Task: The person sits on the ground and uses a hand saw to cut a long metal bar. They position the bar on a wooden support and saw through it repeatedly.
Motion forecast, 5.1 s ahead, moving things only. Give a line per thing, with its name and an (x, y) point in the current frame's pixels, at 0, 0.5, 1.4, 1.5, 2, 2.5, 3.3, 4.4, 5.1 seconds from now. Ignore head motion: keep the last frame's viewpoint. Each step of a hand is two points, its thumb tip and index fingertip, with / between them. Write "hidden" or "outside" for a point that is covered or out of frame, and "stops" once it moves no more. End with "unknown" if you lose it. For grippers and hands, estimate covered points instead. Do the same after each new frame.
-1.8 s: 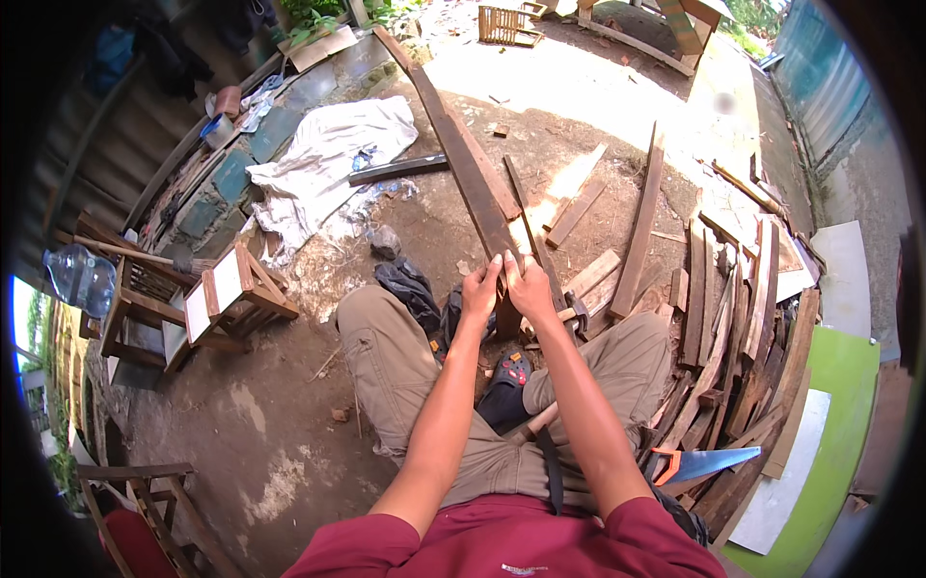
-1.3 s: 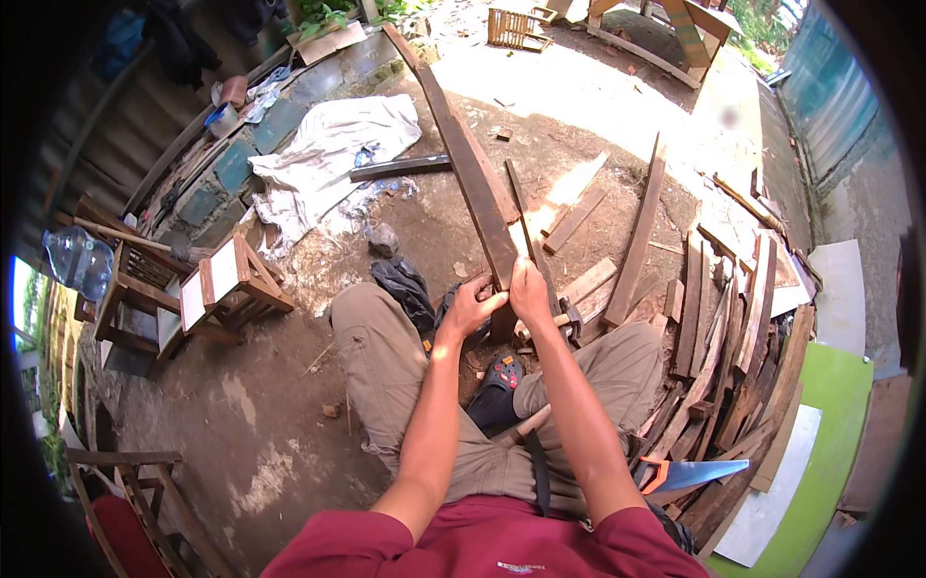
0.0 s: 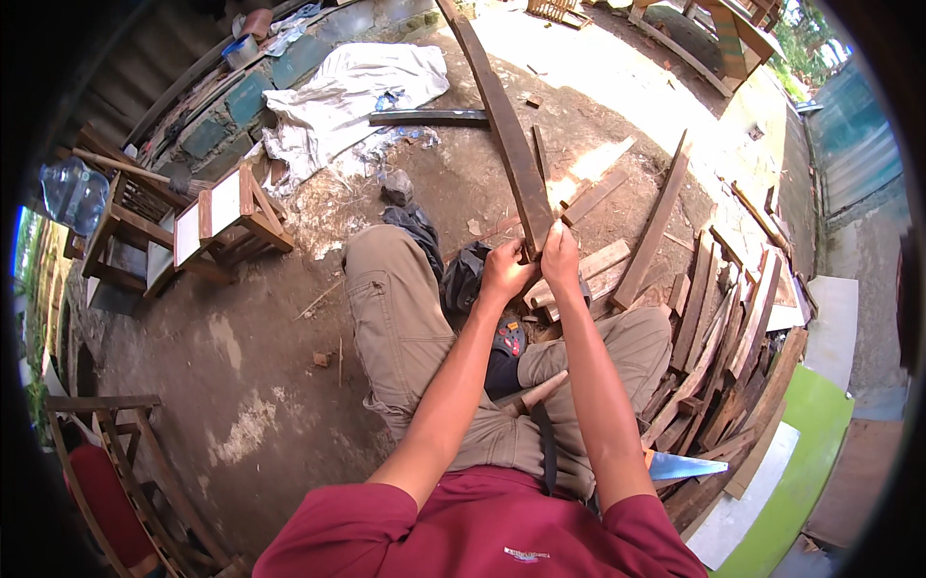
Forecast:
long dark wooden beam with a white stripe: (505, 126) (502, 119) (503, 126) (502, 125) (509, 134) (513, 131) (521, 141) (525, 139) (516, 141)
left hand: (539, 256)/(531, 243) (538, 252)/(531, 234) (547, 261)/(536, 244) (543, 260)/(533, 245) (534, 258)/(528, 236) (517, 220)/(516, 240) (518, 196)/(510, 218) (507, 232)/(507, 222) (521, 236)/(518, 229)
right hand: (556, 223)/(547, 228) (556, 218)/(547, 223) (573, 205)/(559, 210) (548, 205)/(551, 210) (527, 258)/(545, 215) (563, 237)/(542, 230) (506, 258)/(538, 236) (524, 256)/(554, 228) (521, 265)/(560, 228)

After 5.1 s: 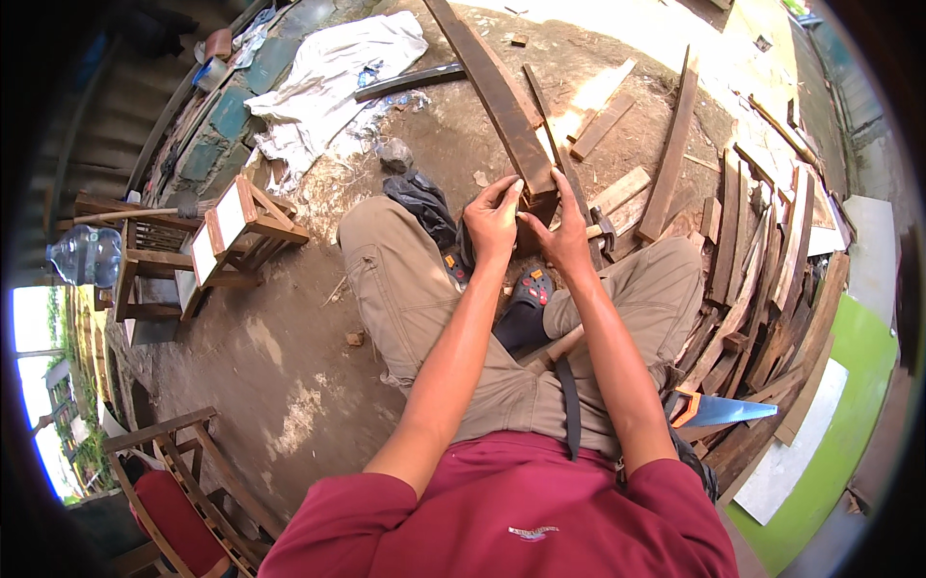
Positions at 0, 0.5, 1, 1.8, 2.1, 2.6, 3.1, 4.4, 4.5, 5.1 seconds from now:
long dark wooden beam with a white stripe: (489, 87) (493, 88) (492, 93) (492, 93) (490, 91) (493, 90) (493, 82) (476, 81) (480, 75) (483, 67)
left hand: (518, 185)/(515, 178) (527, 188)/(525, 176) (518, 196)/(525, 174) (530, 188)/(516, 172) (529, 187)/(525, 181) (478, 188)/(480, 182) (530, 147)/(517, 168) (521, 155)/(522, 172) (522, 155)/(521, 174) (512, 119)/(507, 136)
right hand: (525, 216)/(559, 169) (531, 216)/(562, 169) (531, 216)/(561, 170) (534, 212)/(562, 167) (534, 212)/(561, 169) (525, 204)/(559, 171) (524, 207)/(555, 172) (535, 156)/(533, 168) stops

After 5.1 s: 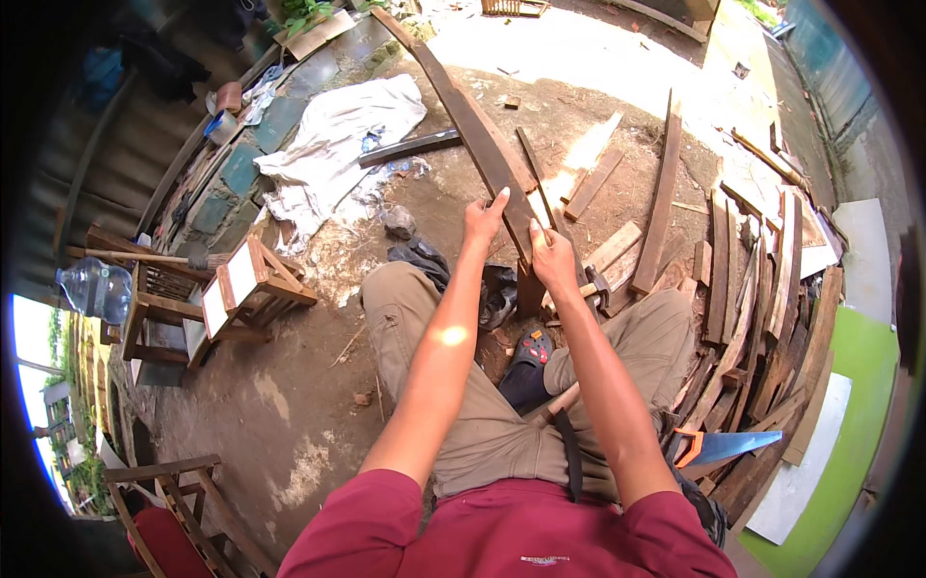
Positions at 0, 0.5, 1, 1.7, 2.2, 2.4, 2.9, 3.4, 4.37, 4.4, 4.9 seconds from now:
long dark wooden beam with a white stripe: (476, 142) (480, 146) (485, 158) (492, 158) (495, 157) (489, 157) (494, 160) (491, 166) (506, 172) (507, 172) (516, 172)
short brown wooden plank: (530, 289) (528, 293) (528, 288) (511, 271) (513, 271) (511, 275) (526, 274) (527, 291) (547, 280) (549, 280) (557, 280)
left hand: (505, 191)/(501, 207) (514, 219)/(496, 243) (504, 216)/(495, 247) (494, 217)/(479, 245) (498, 218)/(469, 236) (486, 215)/(485, 247) (509, 226)/(516, 244) (490, 238)/(504, 245) (525, 250)/(529, 247) (529, 251)/(532, 249) (532, 267)/(532, 263)
right hand: (531, 224)/(532, 237) (542, 220)/(528, 235) (577, 266)/(574, 271) (498, 276)/(533, 239) (503, 282)/(525, 241) (502, 282)/(525, 243) (515, 279)/(542, 239) (545, 246)/(546, 238) (580, 250)/(569, 248) (581, 251)/(570, 249) (590, 254)/(579, 254)

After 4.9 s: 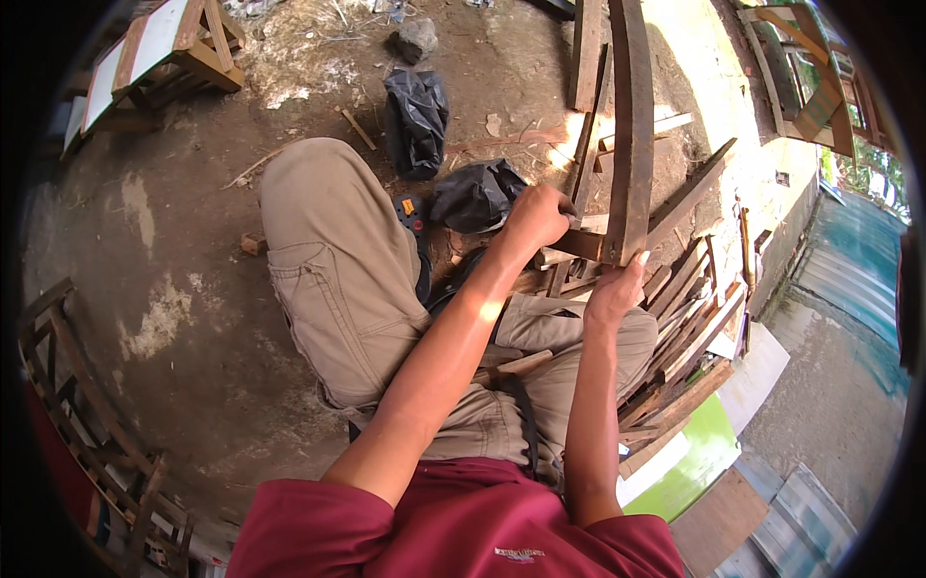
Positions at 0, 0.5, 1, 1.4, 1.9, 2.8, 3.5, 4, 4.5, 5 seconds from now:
short brown wooden plank: (580, 244) (580, 245) (584, 247) (584, 247) (576, 243) (579, 239) (563, 233) (580, 234) (571, 236) (572, 237)
left hand: (573, 219)/(572, 211) (596, 228)/(597, 225) (604, 228)/(606, 227) (605, 229)/(611, 229) (595, 224)/(599, 223) (601, 211)/(605, 211) (578, 209)/(585, 212) (598, 211)/(597, 202) (599, 220)/(598, 209) (595, 219)/(595, 214)

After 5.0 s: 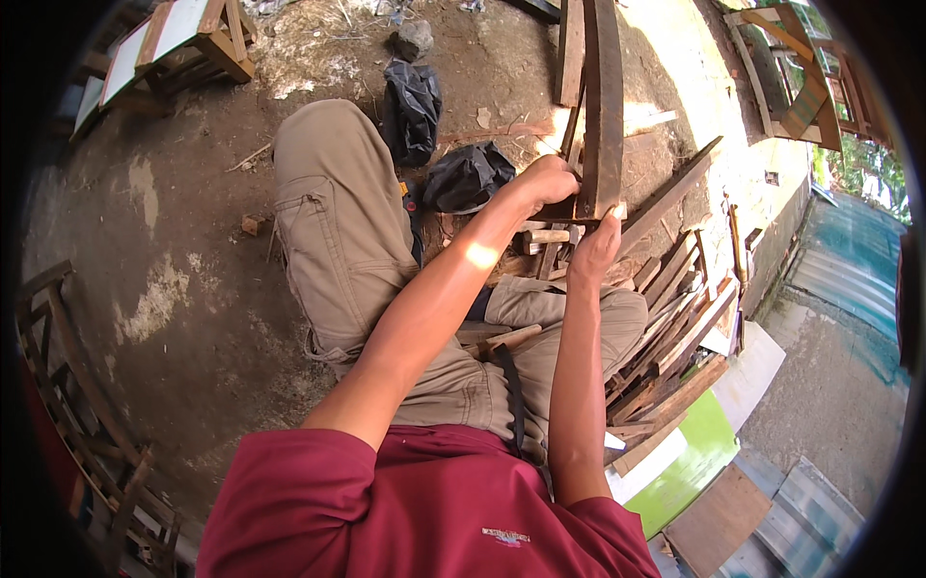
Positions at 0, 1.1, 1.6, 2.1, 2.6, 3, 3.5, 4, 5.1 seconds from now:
long dark wooden beam with a white stripe: (603, 90) (597, 100) (613, 101) (603, 87) (568, 56) (527, 39) (525, 58) (526, 59) (546, 76)
short brown wooden plank: (556, 211) (546, 214) (561, 209) (551, 212) (517, 204) (544, 201) (547, 204) (546, 204) (639, 253)
left hand: (576, 190)/(576, 188) (570, 191)/(570, 188) (552, 175)/(546, 173) (603, 156)/(589, 158) (537, 92)/(537, 126) (451, 64)/(512, 80) (464, 98)/(519, 99) (464, 101)/(534, 116) (517, 113)/(541, 146)
right hand: (612, 214)/(598, 201) (606, 216)/(599, 204) (620, 210)/(605, 198) (604, 205)/(593, 186) (513, 215)/(548, 200) (542, 210)/(575, 200) (545, 211)/(576, 200) (546, 208)/(575, 196) (679, 275)/(682, 277)

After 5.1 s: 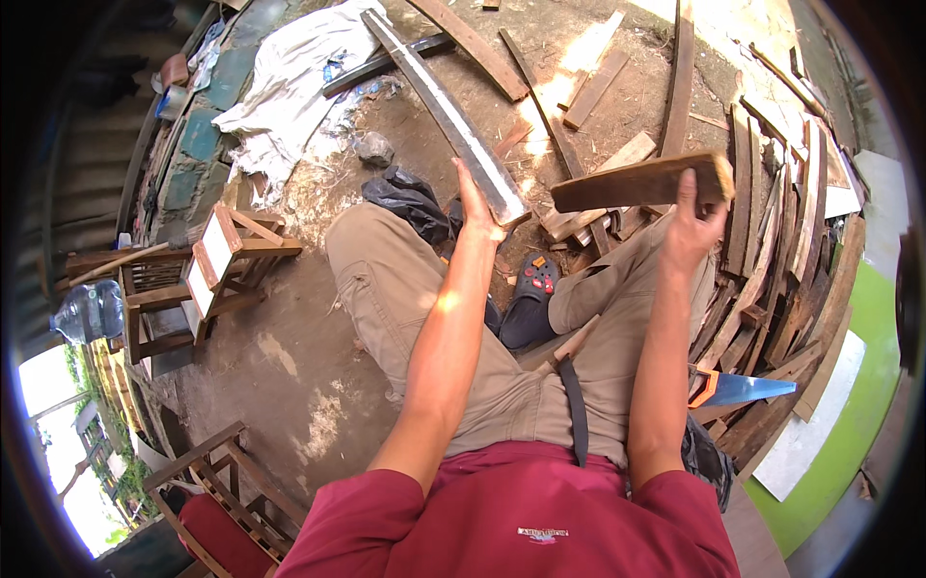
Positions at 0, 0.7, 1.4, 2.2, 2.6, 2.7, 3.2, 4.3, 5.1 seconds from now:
long dark wooden beam with a white stripe: (444, 113) (490, 123) (520, 158) (504, 140) (461, 160) (451, 167) (469, 141) stops
short brown wooden plank: (641, 184) (696, 194) (696, 194) (708, 206) (707, 209) (708, 209) (730, 227) (707, 184) (719, 187)
left hand: (449, 158)/(498, 161) (509, 178)/(565, 169) (543, 220)/(586, 214) (539, 197)/(570, 210) (489, 243)/(511, 255) (481, 250)/(503, 260) (508, 217)/(525, 225) (412, 189)/(422, 209) (519, 179)/(506, 179)
right hand: (690, 175)/(709, 172) (736, 226)/(720, 218) (633, 280)/(622, 280) (710, 249)/(736, 246) (712, 268)/(734, 256) (710, 268)/(730, 261) (732, 284)/(738, 290) (708, 226)/(725, 230) (563, 196)/(573, 211)

